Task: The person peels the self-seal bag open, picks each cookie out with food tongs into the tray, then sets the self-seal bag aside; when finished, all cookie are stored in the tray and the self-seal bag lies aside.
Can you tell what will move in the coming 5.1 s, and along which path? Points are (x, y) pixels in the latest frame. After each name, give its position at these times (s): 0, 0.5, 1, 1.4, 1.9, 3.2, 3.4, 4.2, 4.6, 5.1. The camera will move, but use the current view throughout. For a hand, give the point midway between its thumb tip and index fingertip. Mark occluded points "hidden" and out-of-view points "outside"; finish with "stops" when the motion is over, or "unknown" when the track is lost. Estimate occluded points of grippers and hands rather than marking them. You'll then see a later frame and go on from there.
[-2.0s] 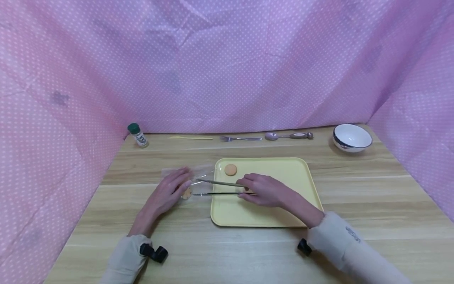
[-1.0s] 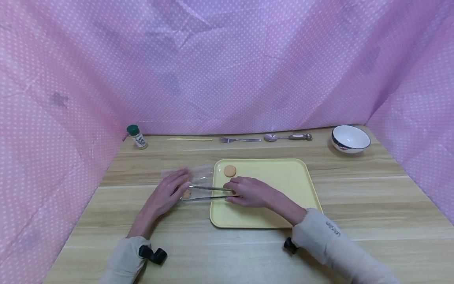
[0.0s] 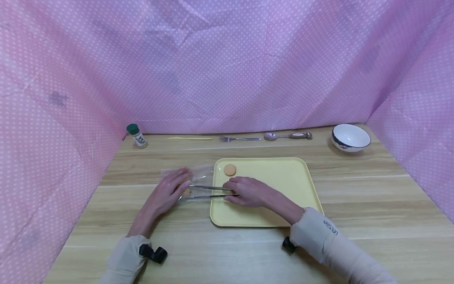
metal food tongs: (210, 192) (211, 192) (215, 191) (221, 189) (231, 186) (256, 180) (259, 179) (271, 179) stops
star-shaped butter cookie: (186, 192) (186, 191) (189, 191) (193, 188) (203, 183) (228, 173) (231, 172) (242, 170) stops
right hand: (223, 197) (224, 197) (228, 195) (234, 194) (244, 191) (267, 187) (271, 186) (282, 187) stops

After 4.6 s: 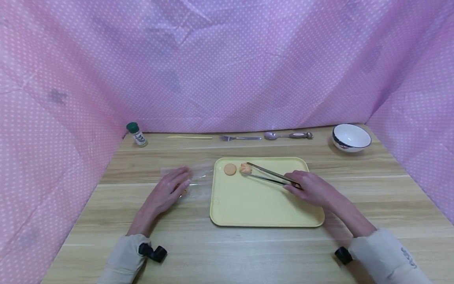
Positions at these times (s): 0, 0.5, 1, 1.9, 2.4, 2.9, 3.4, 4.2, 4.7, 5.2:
metal food tongs: (274, 177) (274, 177) (273, 177) (261, 179) (248, 182) (238, 184) (227, 186) (215, 188) (210, 190) (208, 190)
right hand: (285, 186) (284, 185) (284, 186) (273, 187) (260, 188) (250, 190) (239, 192) (226, 193) (222, 193) (221, 194)

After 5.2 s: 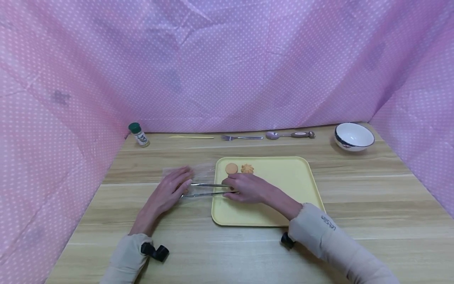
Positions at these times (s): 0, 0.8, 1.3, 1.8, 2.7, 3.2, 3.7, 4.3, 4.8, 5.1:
metal food tongs: (209, 189) (209, 189) (209, 190) (210, 190) (209, 190) (209, 190) (209, 190) (212, 191) (217, 191) (223, 189)
chocolate chip cookie: (184, 191) (184, 191) (184, 191) (184, 191) (184, 191) (184, 191) (186, 190) (188, 191) (191, 190) (196, 188)
right hand: (222, 193) (222, 193) (222, 194) (224, 194) (222, 196) (222, 196) (223, 196) (227, 199) (231, 198) (237, 196)

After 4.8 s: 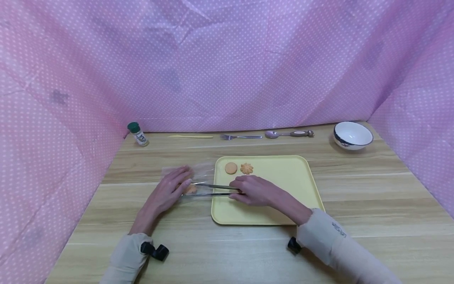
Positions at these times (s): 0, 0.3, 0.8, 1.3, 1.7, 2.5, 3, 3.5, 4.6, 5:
metal food tongs: (216, 190) (222, 189) (233, 187) (242, 185) (255, 183) (279, 177) (288, 178) (291, 178) (286, 178) (262, 183)
chocolate chip cookie: (191, 189) (195, 187) (205, 183) (214, 180) (226, 174) (250, 167) (260, 167) stops
right hand: (230, 197) (236, 195) (246, 194) (255, 192) (267, 191) (292, 188) (302, 189) (304, 189) (298, 188) (274, 191)

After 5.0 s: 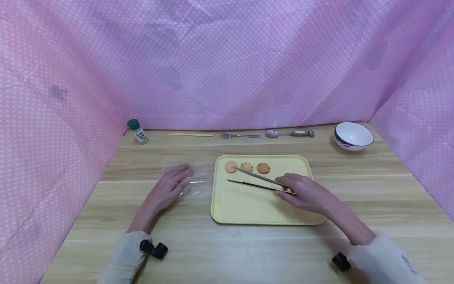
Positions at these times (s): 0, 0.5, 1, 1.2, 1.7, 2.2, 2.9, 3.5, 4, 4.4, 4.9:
metal food tongs: (262, 182) (239, 184) (243, 180) (244, 180) (234, 183) (217, 186) (207, 188) (204, 188) (206, 188) (210, 188) (217, 188)
right hand: (275, 191) (252, 190) (256, 187) (257, 187) (247, 189) (230, 190) (220, 192) (218, 193) (221, 194) (224, 195) (230, 195)

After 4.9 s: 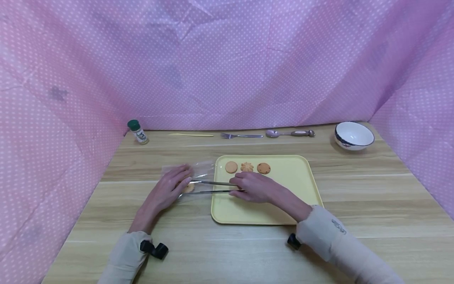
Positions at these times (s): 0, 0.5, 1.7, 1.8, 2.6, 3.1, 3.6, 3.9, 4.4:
metal food tongs: (217, 187) (224, 185) (248, 184) (251, 184) (274, 180) (292, 179) (306, 181) (310, 182) (313, 183)
round cookie with center hole: (188, 188) (194, 185) (217, 179) (220, 178) (243, 168) (260, 165) (274, 164) (278, 166) (281, 167)
right hand: (230, 193) (236, 191) (262, 191) (265, 191) (287, 191) (305, 191) (318, 192) (321, 195) (326, 196)

